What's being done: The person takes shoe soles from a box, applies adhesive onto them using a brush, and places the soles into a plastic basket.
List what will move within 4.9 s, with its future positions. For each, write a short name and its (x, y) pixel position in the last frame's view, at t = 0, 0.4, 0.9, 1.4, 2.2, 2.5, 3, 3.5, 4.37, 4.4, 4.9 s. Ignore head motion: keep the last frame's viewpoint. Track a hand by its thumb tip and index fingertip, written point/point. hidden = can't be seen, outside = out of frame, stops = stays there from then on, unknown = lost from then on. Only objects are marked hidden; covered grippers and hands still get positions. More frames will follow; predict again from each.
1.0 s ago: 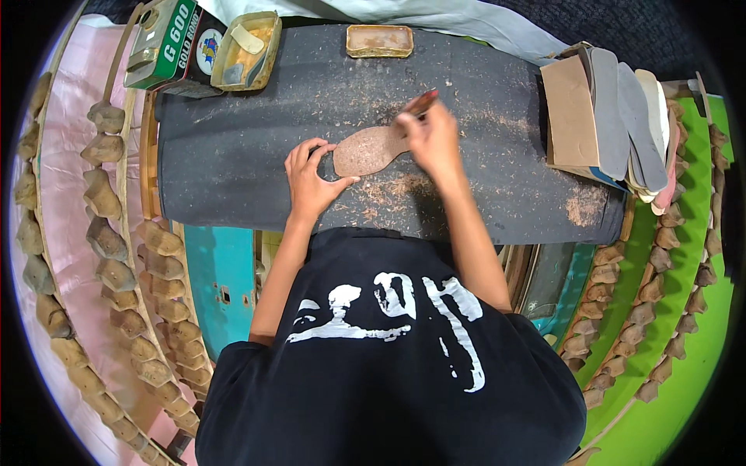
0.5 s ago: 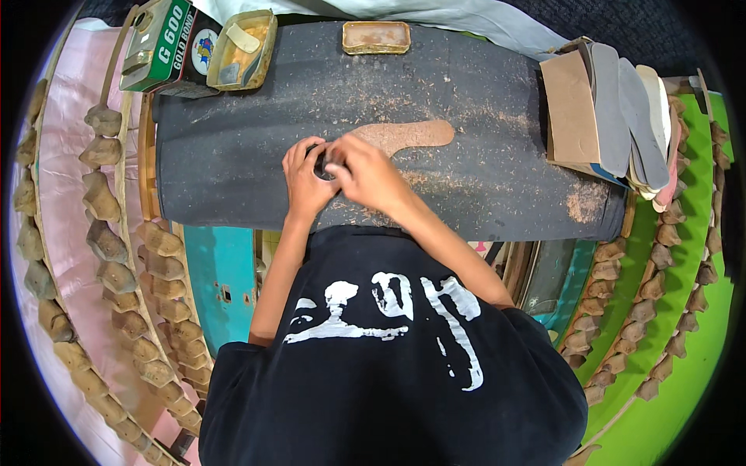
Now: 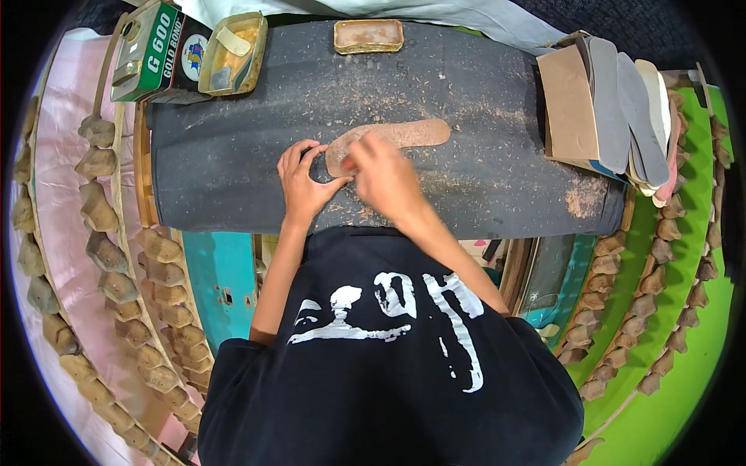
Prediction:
brown and white shoe sole: (390, 136) (390, 136) (390, 136) (390, 136) (390, 136) (386, 142) (385, 143) (378, 138) (355, 170) (353, 172) (360, 169)
glue brush: (350, 162) (469, 126) (451, 34) (418, 25) (405, 28) stops
left hand: (349, 179)/(326, 150) (349, 183)/(327, 151) (346, 108)/(331, 75) (347, 99)/(336, 52) (333, 162)/(326, 142) (336, 172)/(328, 157) (319, 144)/(316, 131) (315, 138)/(310, 125) (310, 145)/(301, 139) (310, 145)/(301, 140) (314, 152)/(309, 140)
right hand: (369, 163)/(361, 154) (462, 127)/(469, 122) (453, 35)/(449, 31) (415, 25)/(415, 26) (453, 99)/(457, 96) (447, 136)/(452, 128) (449, 148)/(454, 138) (441, 150)/(449, 136) (431, 192)/(442, 178) (431, 191)/(442, 178) (441, 181)/(446, 168)

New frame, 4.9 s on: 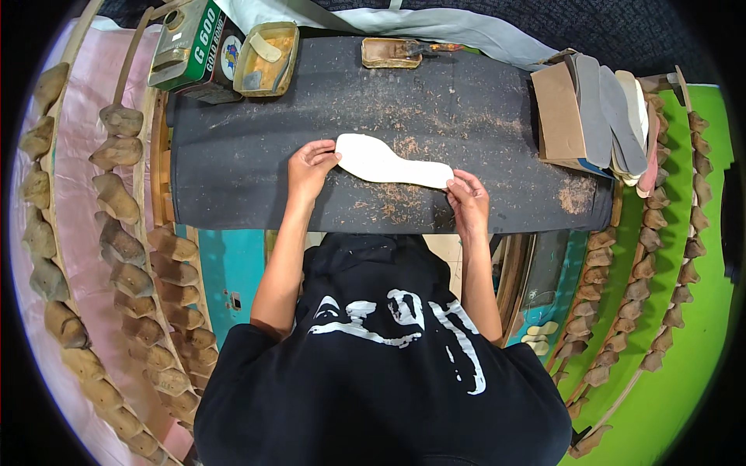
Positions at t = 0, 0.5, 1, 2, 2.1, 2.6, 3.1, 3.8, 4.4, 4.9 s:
brown and white shoe sole: (389, 167) (365, 185) (335, 278) (315, 360) (317, 357) (325, 334) (320, 315) stops
left hand: (338, 155)/(332, 144) (300, 190)/(293, 166) (295, 302)/(288, 284) (302, 365)/(293, 360) (304, 359)/(295, 355) (319, 337)/(308, 335) (314, 317)/(303, 316) (313, 313)/(303, 310) (322, 327)/(318, 324) (340, 337)/(339, 336)
right hand: (450, 182)/(454, 171) (427, 202)/(424, 185) (393, 263)/(384, 250) (347, 347)/(342, 341) (346, 344)/(343, 339) (355, 322)/(351, 317) (344, 314)/(343, 304) (345, 311)/(346, 301) (353, 312)/(345, 308) (365, 319)/(362, 316)

